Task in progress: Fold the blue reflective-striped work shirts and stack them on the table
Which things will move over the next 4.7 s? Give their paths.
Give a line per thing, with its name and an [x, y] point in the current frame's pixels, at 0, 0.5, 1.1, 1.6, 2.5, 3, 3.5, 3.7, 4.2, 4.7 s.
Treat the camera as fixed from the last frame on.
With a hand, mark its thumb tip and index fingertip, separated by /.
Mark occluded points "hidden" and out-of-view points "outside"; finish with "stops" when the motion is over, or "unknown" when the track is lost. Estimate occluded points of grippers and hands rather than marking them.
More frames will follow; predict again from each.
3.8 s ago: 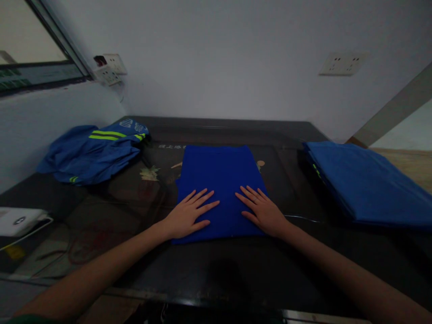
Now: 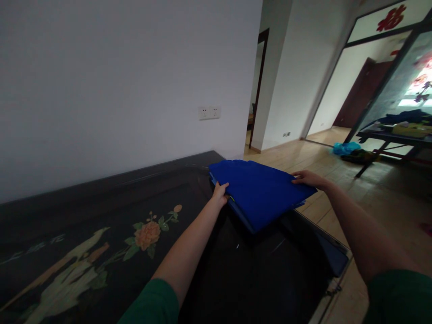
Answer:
folded dark blue shirt: [260, 186] [196, 226] stops
left hand: [229, 183]/[223, 176] [215, 190]/[212, 183] outside unknown
right hand: [290, 182]/[286, 178] [261, 186]/[257, 180] [187, 276]/[180, 272] [160, 299]/[146, 298] [137, 303]/[137, 284] [131, 298]/[138, 286] outside/[60, 322] outside [112, 286]/[117, 282] [117, 296]/[119, 298]

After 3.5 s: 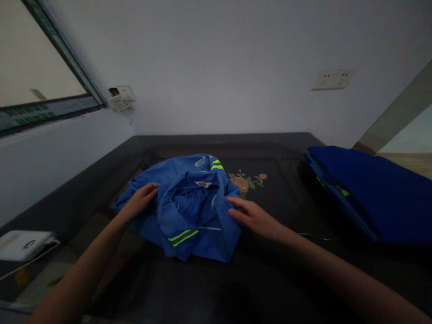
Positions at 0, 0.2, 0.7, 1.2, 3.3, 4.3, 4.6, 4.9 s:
blue reflective-striped work shirt: [184, 205] [180, 205] [181, 207] [183, 217] [213, 120] [206, 143] [202, 134] [201, 136]
left hand: [163, 188]/[162, 188] [161, 199]/[160, 196] [156, 204]/[157, 196] [150, 195]/[150, 193] unknown
right hand: [230, 213]/[223, 202] [225, 214]/[215, 203] [229, 202]/[230, 202] [234, 209]/[233, 211] outside outside outside outside

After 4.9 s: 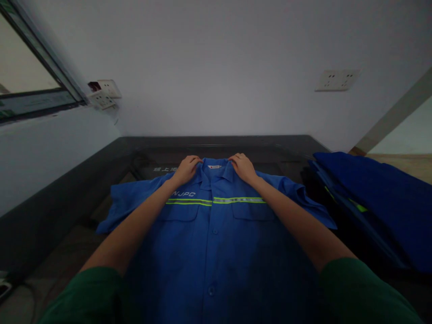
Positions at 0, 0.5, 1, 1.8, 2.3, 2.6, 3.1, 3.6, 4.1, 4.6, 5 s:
left hand: [196, 169]/[203, 164] [203, 183]/[211, 182] [223, 186]/[225, 183] [228, 194]/[232, 183] [227, 191]/[230, 181] [197, 163]/[203, 158] [202, 163]/[205, 166] [203, 162]/[205, 163] [203, 158]/[205, 159] stops
right hand: [231, 164]/[228, 162] [232, 176]/[225, 177] [241, 167]/[237, 166] [235, 167]/[237, 165] [240, 167]/[236, 164] [232, 160]/[233, 159] [228, 162]/[229, 166] [227, 161]/[229, 162] [232, 158]/[234, 156] [232, 162]/[230, 158] [231, 163]/[229, 160]

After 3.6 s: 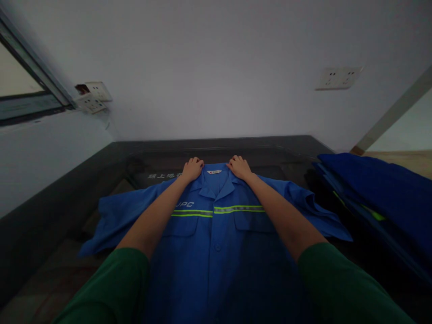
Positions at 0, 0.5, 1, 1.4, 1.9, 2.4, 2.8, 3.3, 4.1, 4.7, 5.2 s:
left hand: [201, 167]/[204, 168] [201, 163]/[203, 164] [202, 164]/[202, 164] [201, 164]/[202, 164] [202, 165]/[202, 165] [199, 170]/[201, 164] [204, 178]/[204, 169] [199, 178]/[198, 169] [213, 199]/[213, 185] [180, 195]/[182, 186] [181, 176]/[181, 175]
right hand: [227, 165]/[228, 166] [232, 161]/[234, 159] [232, 165]/[230, 162] [231, 167]/[229, 164] [234, 167]/[229, 165] [235, 161]/[231, 161] [231, 171]/[231, 164] [229, 181]/[233, 171] [214, 202]/[215, 186] [259, 187]/[257, 179] [249, 174]/[251, 172]

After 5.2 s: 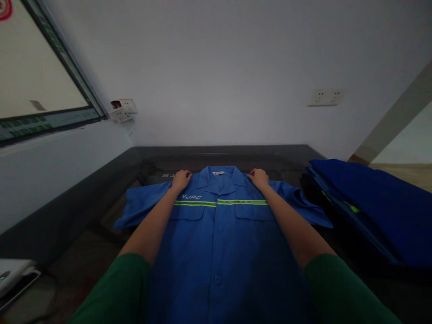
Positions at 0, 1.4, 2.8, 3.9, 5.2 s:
blue reflective-striped work shirt: [219, 239] [221, 232] [220, 231] [213, 229] [212, 232]
left hand: [190, 174]/[190, 174] [138, 194]/[132, 201] [153, 193]/[151, 185] [162, 182]/[160, 172] [265, 180]/[260, 172]
right hand: [248, 175]/[251, 173] [205, 173]/[201, 172] [167, 193]/[169, 185] [314, 177]/[310, 175] [284, 196]/[282, 187]

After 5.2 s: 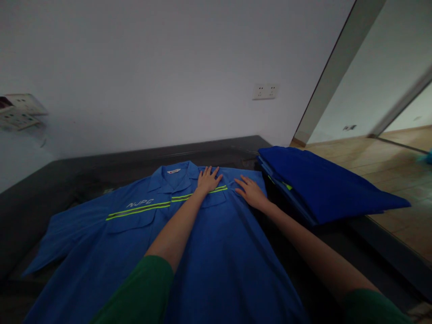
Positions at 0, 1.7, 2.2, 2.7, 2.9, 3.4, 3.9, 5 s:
blue reflective-striped work shirt: [170, 245] [183, 249] [184, 258] [186, 254] [186, 262] [179, 264] [160, 305] [176, 297]
left hand: [222, 175]/[218, 168] outside outside outside outside outside unknown

